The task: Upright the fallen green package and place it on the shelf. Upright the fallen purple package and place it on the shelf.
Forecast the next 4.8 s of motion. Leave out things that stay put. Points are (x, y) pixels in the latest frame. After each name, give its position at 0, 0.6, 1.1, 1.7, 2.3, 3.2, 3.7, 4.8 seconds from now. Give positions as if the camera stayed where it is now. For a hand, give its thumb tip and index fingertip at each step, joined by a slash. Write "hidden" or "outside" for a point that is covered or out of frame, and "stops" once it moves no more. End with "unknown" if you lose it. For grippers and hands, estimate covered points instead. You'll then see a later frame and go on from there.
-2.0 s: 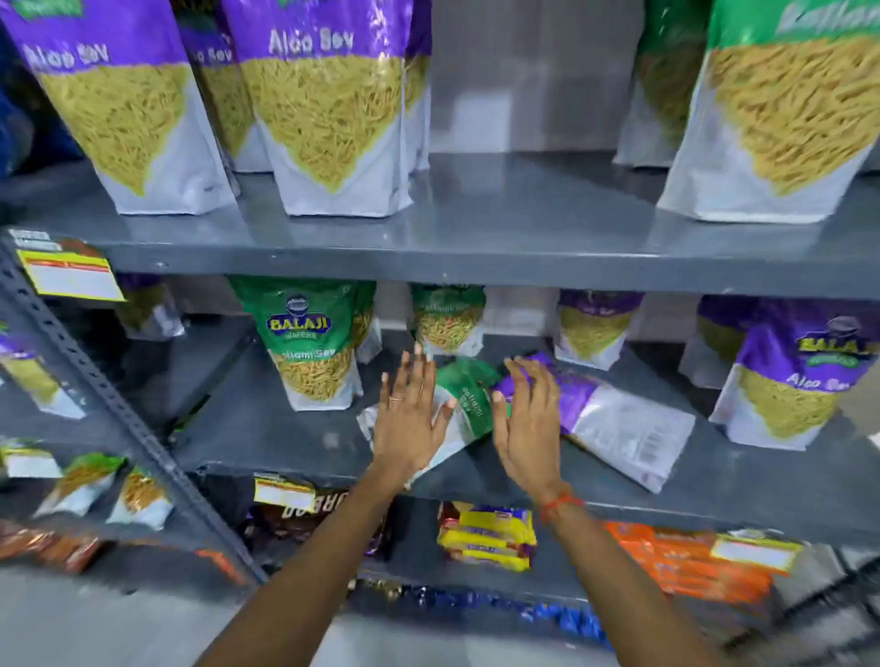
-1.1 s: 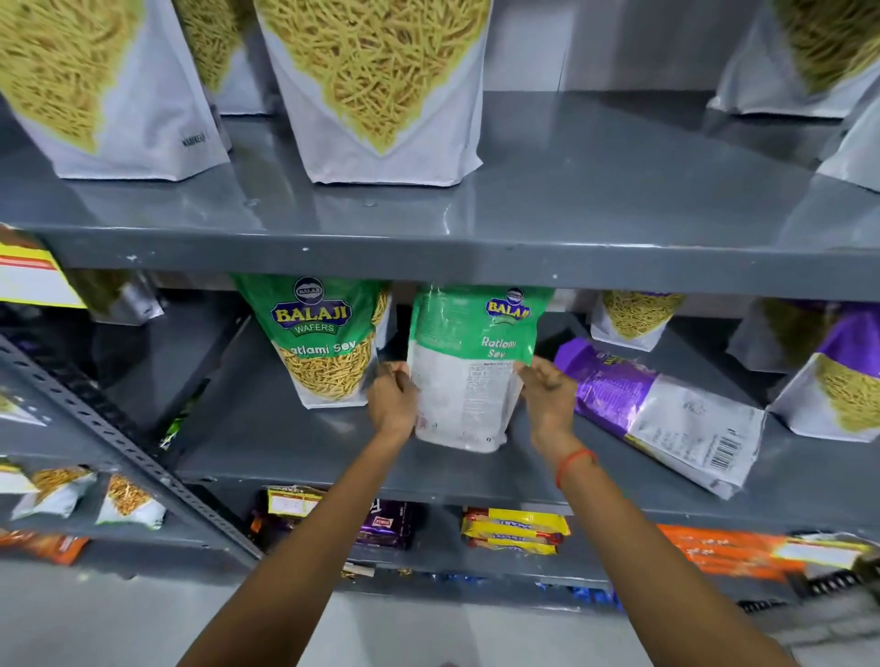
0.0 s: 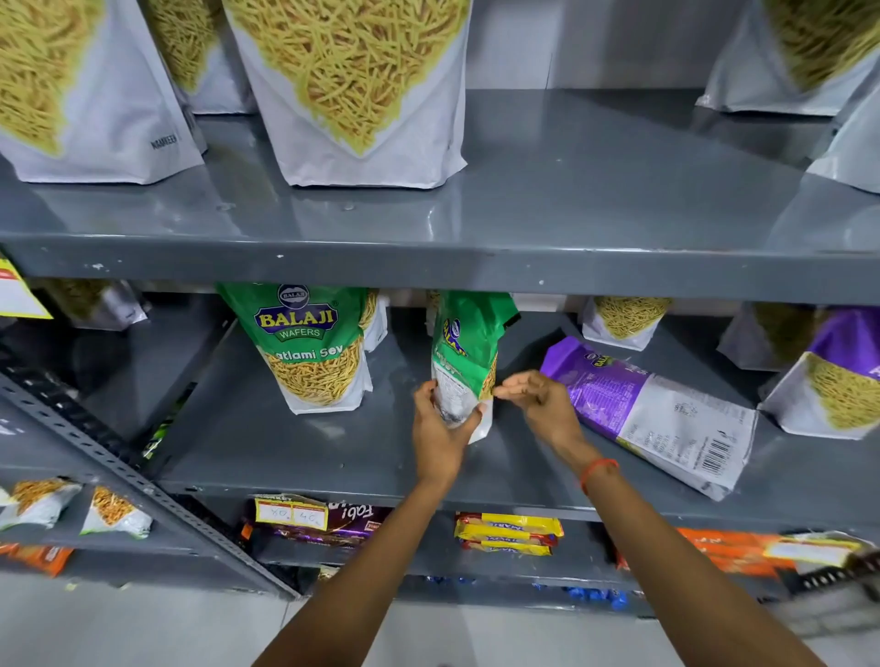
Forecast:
purple Balaji Aloo Sev pouch: (650, 415) (650, 415) (650, 415) (633, 412) (660, 374) (676, 366) (654, 364) (681, 339)
purple Balaji Aloo Sev pouch: (833, 377) (833, 377) (833, 377) (833, 377) (833, 377) (833, 377) (833, 377) (847, 350)
left hand: (486, 409)/(440, 384) (426, 390)/(430, 386) (426, 385)/(412, 371) (633, 443)/(641, 451) (629, 393)/(648, 399) (717, 412)/(642, 380) (635, 387)/(630, 366) (820, 429)/(779, 400)
right hand: (519, 400)/(507, 395) (499, 398)/(501, 369) (513, 404)/(509, 393) (692, 390)/(690, 395) (728, 376)/(717, 383) (716, 426)/(718, 422) (681, 416)/(688, 383) outside

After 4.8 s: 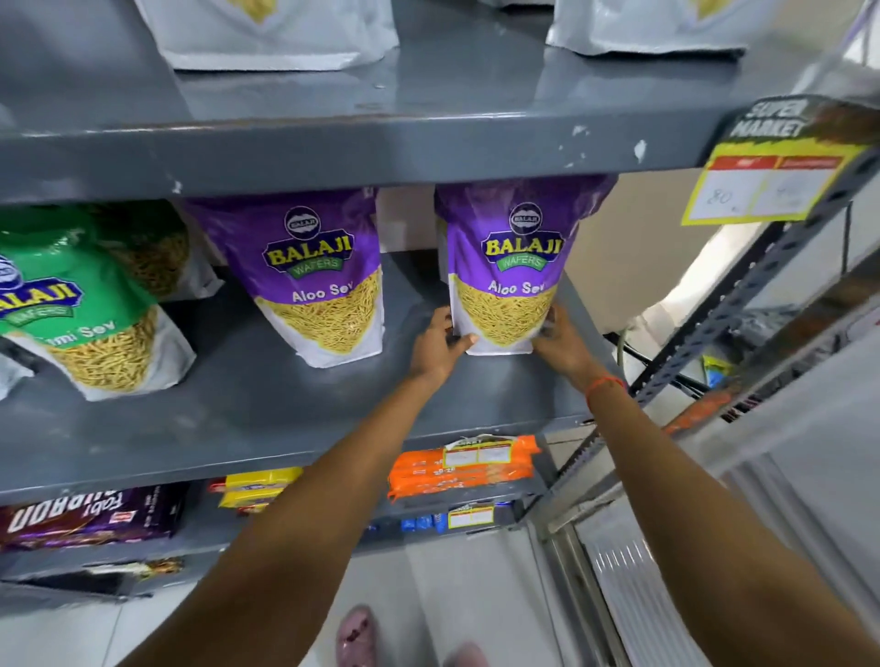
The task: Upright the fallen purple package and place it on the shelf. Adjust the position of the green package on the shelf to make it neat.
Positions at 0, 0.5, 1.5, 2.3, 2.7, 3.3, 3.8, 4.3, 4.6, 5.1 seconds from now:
green Balaji Ratlami Sev pouch: (69, 309) (69, 309) (69, 309) (69, 309) (69, 309) (103, 306) (74, 370) (69, 371) outside outside
purple Balaji Aloo Sev pouch: (309, 272) (309, 272) (327, 281) (348, 331) stops
purple Balaji Aloo Sev pouch: (512, 264) (550, 315) (475, 383) stops
green Balaji Ratlami Sev pouch: (8, 371) (8, 371) (8, 371) (8, 371) (8, 371) (8, 371) (8, 371) (8, 371) (8, 371) outside
left hand: (476, 343)/(454, 321) (507, 403)/(483, 383) (315, 354)/(299, 335) (317, 433)/(309, 407) (125, 393)/(124, 350) (85, 390)/(70, 392) (47, 464)/(43, 457) (27, 473)/(46, 444) outside outside
right hand: (522, 334)/(539, 299) (544, 387)/(552, 353) (353, 339)/(398, 289) (350, 408)/(397, 360) (189, 393)/(181, 360) (154, 382)/(178, 343) (112, 441)/(135, 419) (111, 445)/(135, 425) outside outside

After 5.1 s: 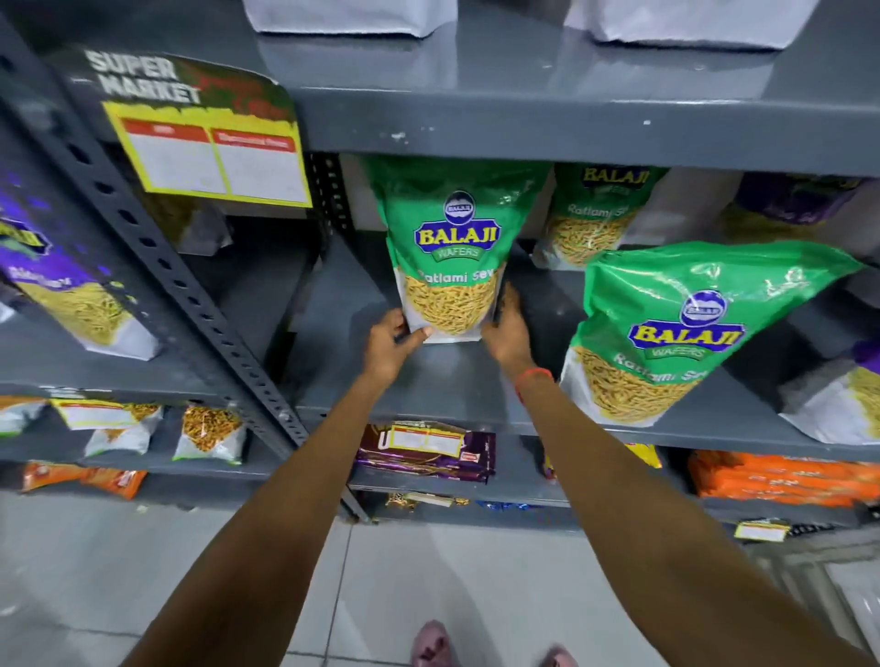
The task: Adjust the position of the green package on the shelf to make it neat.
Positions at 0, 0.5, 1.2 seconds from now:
green Balaji Ratlami Sev pouch: (452, 248) (447, 294) (466, 331)
left hand: (426, 335)/(415, 318) (419, 388)/(412, 371) (512, 377)/(493, 361)
right hand: (484, 316)/(501, 284) (481, 375)/(492, 351) (565, 388)/(564, 378)

